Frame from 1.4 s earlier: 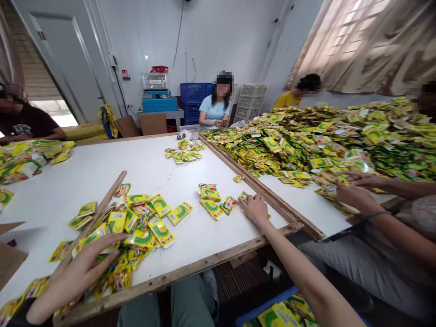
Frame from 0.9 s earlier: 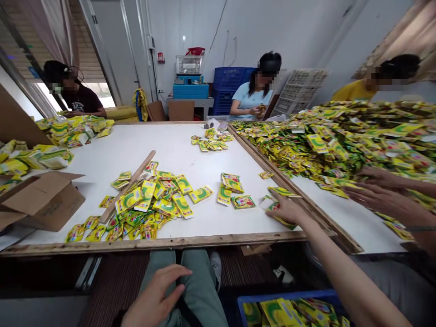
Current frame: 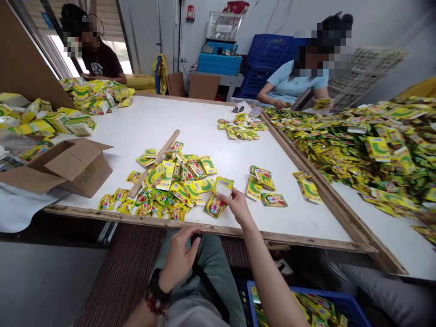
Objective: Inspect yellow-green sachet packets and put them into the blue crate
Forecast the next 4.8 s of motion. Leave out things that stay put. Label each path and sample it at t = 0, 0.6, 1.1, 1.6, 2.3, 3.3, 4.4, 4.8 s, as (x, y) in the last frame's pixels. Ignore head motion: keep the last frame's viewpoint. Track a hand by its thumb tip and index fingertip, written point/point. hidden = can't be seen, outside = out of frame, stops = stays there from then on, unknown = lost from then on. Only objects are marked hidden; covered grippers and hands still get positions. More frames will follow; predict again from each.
yellow-green packet: (223, 188) (223, 193) (215, 224) (224, 228) (291, 301) hidden hidden hidden
yellow-green packet: (254, 189) (254, 189) (254, 189) (254, 189) (254, 189) (227, 225) hidden hidden
yellow-green packet: (274, 200) (274, 200) (274, 200) (274, 200) (274, 200) (274, 200) (274, 200) (247, 199)
yellow-green packet: (216, 206) (218, 202) (220, 198) stops
left hand: (201, 238)/(204, 229) (215, 212)/(195, 196) (225, 229)/(205, 211) (230, 231)/(221, 215) (245, 256)/(242, 238) (237, 230)/(227, 213) (238, 227)/(240, 224) (247, 226)/(242, 203)
right hand: (216, 194)/(217, 189) (222, 198)/(219, 191) (226, 222)/(218, 209) (221, 230)/(217, 216) (275, 269)/(269, 258) (234, 221)/(229, 208) (291, 246)/(297, 236) (266, 196)/(264, 202)

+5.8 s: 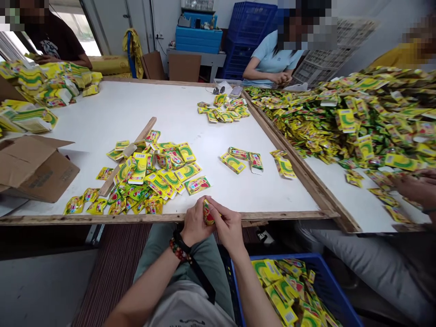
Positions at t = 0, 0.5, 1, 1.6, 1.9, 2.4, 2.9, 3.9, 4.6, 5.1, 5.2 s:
yellow-green packet: (187, 171) (187, 171) (199, 176) (152, 218) (122, 224) (120, 227) (130, 228) (148, 220) (155, 212) (165, 211) (165, 213)
left hand: (213, 218)/(208, 197) (209, 207)/(212, 207) (200, 191)/(199, 177) (167, 214)/(153, 203) (128, 213)/(126, 204) (127, 218)/(129, 213) (139, 233)/(137, 211) (157, 225)/(153, 203) (164, 211)/(155, 195) (174, 215)/(164, 199) (173, 214)/(164, 200)
right hand: (207, 207)/(204, 196) (256, 230)/(253, 226) (205, 165)/(201, 169) (184, 202)/(178, 200) (151, 205)/(145, 205) (149, 193)/(151, 198) (158, 191)/(162, 187) (151, 208)/(141, 198) (160, 207)/(151, 196) (158, 212)/(154, 201) (161, 208)/(157, 199)

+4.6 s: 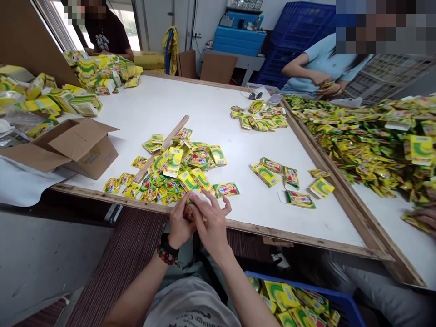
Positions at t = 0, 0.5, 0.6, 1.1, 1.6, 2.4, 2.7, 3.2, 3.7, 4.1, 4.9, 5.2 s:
yellow-green packet: (191, 208) (199, 209) (199, 211) (249, 249) hidden hidden hidden hidden hidden hidden hidden hidden
yellow-green packet: (300, 199) (300, 199) (300, 199) (300, 199) (305, 197) (241, 220) (247, 225) (240, 217) (238, 218) hidden hidden hidden
yellow-green packet: (265, 174) (265, 174) (265, 174) (265, 174) (265, 174) (265, 174) (265, 174) (265, 174) (265, 174) (265, 174) (231, 221) (229, 221)
left hand: (197, 209)/(191, 192) (205, 215)/(198, 198) (204, 214)/(196, 198) (224, 235)/(221, 212) (240, 238)/(243, 237) (234, 224)/(225, 205) (236, 227)/(238, 213) (241, 226)/(233, 204) (238, 225)/(233, 206) (242, 221)/(244, 215) (250, 230)/(243, 208) (246, 228)/(241, 208)
right hand: (198, 205)/(191, 192) (195, 209)/(191, 198) (199, 206)/(193, 196) (250, 246)/(242, 232) (300, 206)/(298, 189) (238, 213)/(233, 210) (234, 214)/(230, 214) (225, 223)/(224, 208) (228, 221)/(223, 203) (286, 235)/(288, 225) (251, 226)/(237, 213) (239, 224)/(237, 210)

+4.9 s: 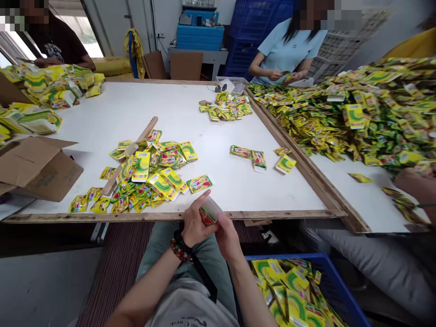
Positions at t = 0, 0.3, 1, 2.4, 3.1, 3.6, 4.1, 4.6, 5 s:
yellow-green packet: (208, 213) (206, 214) (240, 240) hidden hidden hidden hidden hidden hidden
yellow-green packet: (240, 152) (240, 152) (240, 152) (209, 211) (226, 226) hidden hidden hidden hidden
yellow-green packet: (285, 164) (285, 164) (285, 164) (285, 164) (285, 164) (275, 167) (238, 212) (230, 213) (228, 210)
left hand: (217, 218)/(206, 199) (214, 217)/(206, 199) (220, 227)/(214, 204) (220, 216)/(209, 198) (224, 229)/(219, 206) (235, 229)/(239, 226) (240, 222)/(233, 192) (232, 224)/(227, 199) (230, 221)/(225, 200)
right hand: (215, 214)/(203, 205) (203, 216)/(201, 203) (242, 234)/(237, 219) (212, 209)/(209, 198) (233, 228)/(225, 212) (278, 175)/(271, 161) (249, 215)/(227, 208) (226, 215)/(222, 202) (222, 211)/(219, 195)

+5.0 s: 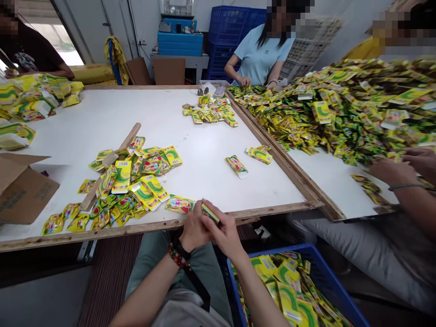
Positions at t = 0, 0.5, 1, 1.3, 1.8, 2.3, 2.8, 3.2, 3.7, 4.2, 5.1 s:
yellow-green packet: (236, 165) (236, 165) (220, 196) (214, 208) (212, 222) (211, 219) (206, 216) hidden hidden hidden hidden
yellow-green packet: hidden hidden hidden hidden (223, 148) (223, 148) (223, 148) (223, 148) (215, 167) (208, 214) (204, 212)
left hand: (216, 224)/(209, 204) (219, 225)/(215, 211) (216, 210)/(222, 183) (220, 215)/(208, 191) (215, 225)/(209, 212) (214, 224)/(208, 205) (211, 223)/(208, 206) (214, 222)/(217, 215) (211, 208)/(189, 188) (214, 220)/(200, 198) (210, 220)/(205, 203)
right hand: (204, 216)/(201, 200) (248, 223)/(251, 213) (228, 201)/(219, 182) (223, 209)/(218, 192) (211, 216)/(206, 205) (205, 219)/(204, 205) (206, 223)/(202, 204) (256, 207)/(248, 195) (226, 164)/(219, 163) (211, 213)/(206, 198) (204, 218)/(198, 200)

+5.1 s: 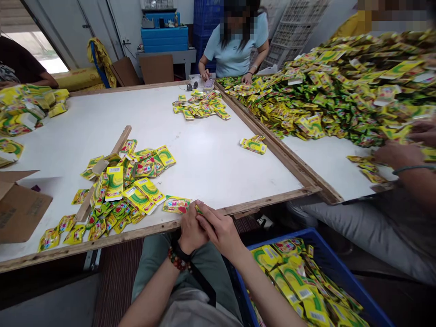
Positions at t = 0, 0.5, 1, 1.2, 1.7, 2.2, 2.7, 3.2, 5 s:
yellow-green packet: (253, 145) (253, 145) (220, 162) (210, 209) (208, 220) (206, 215) (249, 245) hidden hidden
left hand: (207, 218)/(201, 202) (212, 218)/(212, 216) (210, 213)/(201, 196) (219, 220)/(196, 194) (214, 223)/(198, 204) (212, 220)/(201, 201) (219, 227)/(209, 205) (206, 212)/(204, 203) (127, 230)/(129, 229)
right hand: (199, 217)/(191, 200) (271, 187)/(267, 171) (221, 174)/(218, 160) (215, 217)/(199, 203) (210, 216)/(201, 204) (205, 212)/(198, 200) (235, 227)/(228, 217) (229, 158)/(223, 150) (221, 238)/(218, 229)

